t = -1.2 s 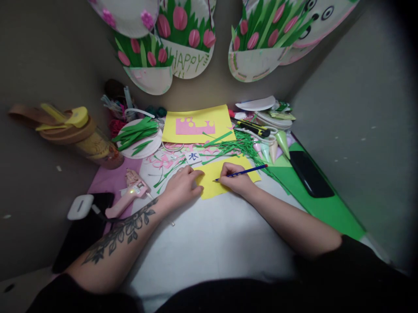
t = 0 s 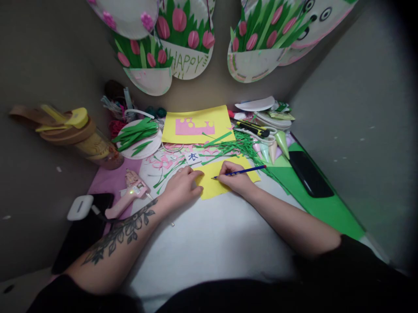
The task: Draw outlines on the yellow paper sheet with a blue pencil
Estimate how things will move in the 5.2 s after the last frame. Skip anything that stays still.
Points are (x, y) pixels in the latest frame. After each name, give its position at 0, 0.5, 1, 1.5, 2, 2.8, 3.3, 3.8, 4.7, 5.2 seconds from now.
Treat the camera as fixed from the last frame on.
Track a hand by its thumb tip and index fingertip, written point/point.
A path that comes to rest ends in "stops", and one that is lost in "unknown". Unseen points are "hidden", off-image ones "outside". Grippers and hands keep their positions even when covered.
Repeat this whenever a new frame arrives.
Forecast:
blue pencil: (239, 172) (239, 172) (240, 169) (236, 165) (235, 165) (233, 160) stops
right hand: (219, 177)/(224, 176) (219, 177)/(224, 177) (219, 175)/(225, 175) (217, 173)/(222, 173) (217, 173)/(222, 173) (216, 169)/(221, 169) stops

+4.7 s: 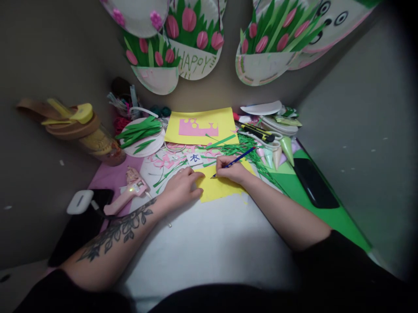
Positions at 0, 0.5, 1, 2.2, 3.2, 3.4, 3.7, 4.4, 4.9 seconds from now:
blue pencil: (234, 163) (233, 162) (234, 168) (231, 172) (232, 171) (232, 171) (232, 171) stops

